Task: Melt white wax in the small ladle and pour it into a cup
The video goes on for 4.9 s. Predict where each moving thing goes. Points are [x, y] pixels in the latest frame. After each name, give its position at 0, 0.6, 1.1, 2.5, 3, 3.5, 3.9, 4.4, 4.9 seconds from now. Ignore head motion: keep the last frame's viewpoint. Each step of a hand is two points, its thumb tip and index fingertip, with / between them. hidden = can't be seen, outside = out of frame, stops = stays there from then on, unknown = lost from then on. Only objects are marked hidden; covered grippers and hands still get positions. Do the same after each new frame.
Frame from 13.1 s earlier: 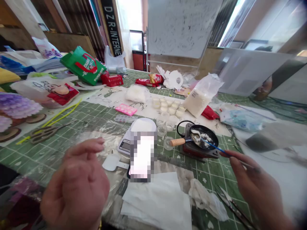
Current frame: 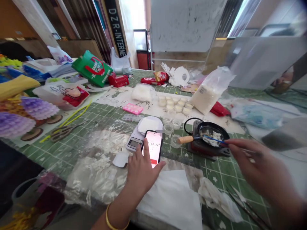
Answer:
black smartphone: [153, 148] [152, 144] [152, 146] [96, 120] [96, 122] [95, 125] [95, 128] stops
blue stirring stick: [227, 146] [238, 145] [249, 149] [236, 147] [245, 144] [245, 146] [244, 144] [239, 141] [238, 141]
left hand: [161, 159]/[145, 139] [161, 153]/[149, 134] [157, 154]/[144, 134] [99, 128]/[73, 111] unknown
right hand: [232, 149]/[229, 143] [242, 147]/[233, 143] [250, 148]/[241, 143] [239, 151]/[235, 145] [247, 145]/[240, 141] [249, 147]/[240, 145] [250, 143]/[240, 143] [244, 140]/[235, 140] [243, 141]/[235, 142]

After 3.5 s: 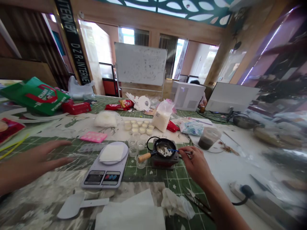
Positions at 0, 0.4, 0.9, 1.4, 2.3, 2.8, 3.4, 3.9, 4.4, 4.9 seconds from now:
blue stirring stick: [179, 151] [178, 150] [175, 148] [174, 149] [175, 148] [173, 148] [175, 145] [174, 147] [178, 149] [181, 148]
left hand: [73, 152]/[69, 147] [146, 149]/[142, 151] [148, 155]/[141, 162] [148, 154]/[141, 162] [149, 155]/[140, 161] [147, 160]/[141, 160] [143, 158]/[139, 161] [146, 158]/[139, 163] [148, 158]/[141, 161] [144, 160]/[140, 162]
right hand: [180, 151]/[177, 151] [179, 148]/[177, 150] [177, 147]/[174, 149] [176, 148]/[174, 150] [176, 149]/[174, 150] [176, 150]/[173, 151] [176, 146]/[173, 144] [177, 148]/[174, 147] [179, 150]/[175, 149] [181, 149]/[178, 149]

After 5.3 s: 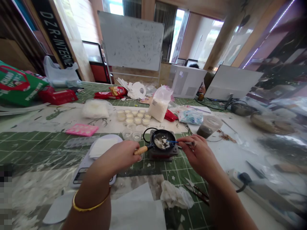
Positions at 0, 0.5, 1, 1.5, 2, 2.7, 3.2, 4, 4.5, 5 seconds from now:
blue stirring stick: [179, 142] [178, 141] [177, 142] [176, 143] [176, 145] [180, 141] [176, 142] [175, 148] [179, 144] [176, 145]

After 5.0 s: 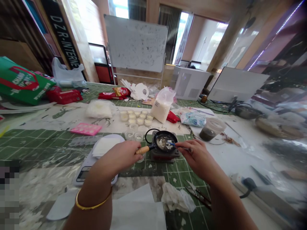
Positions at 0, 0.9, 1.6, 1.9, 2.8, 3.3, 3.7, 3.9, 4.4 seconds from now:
left hand: [141, 154]/[136, 157] [145, 150]/[139, 153] [145, 147]/[138, 153] [145, 150]/[139, 154] [141, 155]/[137, 154] stops

